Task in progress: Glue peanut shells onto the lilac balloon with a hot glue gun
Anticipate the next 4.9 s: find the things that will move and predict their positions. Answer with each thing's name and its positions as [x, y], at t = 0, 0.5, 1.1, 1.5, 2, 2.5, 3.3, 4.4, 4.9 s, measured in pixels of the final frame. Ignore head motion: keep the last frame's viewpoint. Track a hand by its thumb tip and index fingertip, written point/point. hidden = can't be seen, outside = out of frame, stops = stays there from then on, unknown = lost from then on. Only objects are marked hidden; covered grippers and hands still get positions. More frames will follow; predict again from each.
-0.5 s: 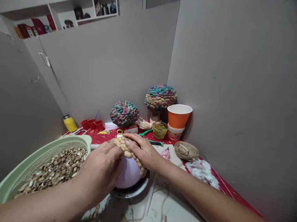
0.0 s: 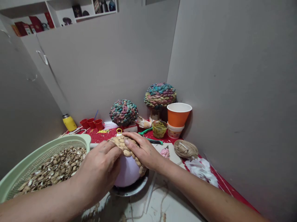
lilac balloon partly covered with peanut shells: [126, 163] [126, 162] [126, 163] [121, 165] [115, 169] stops
left hand: [116, 158]/[123, 159] [115, 159]/[122, 160] [117, 163]/[125, 163] [114, 139]/[116, 131] [121, 142]/[125, 139] stops
right hand: [125, 141]/[121, 136] [126, 141]/[122, 136] [125, 144]/[121, 136] [125, 147]/[120, 138] [123, 167]/[116, 169] [121, 168]/[117, 169] [118, 168]/[115, 169] [123, 169]/[120, 169] [121, 169]/[118, 170]

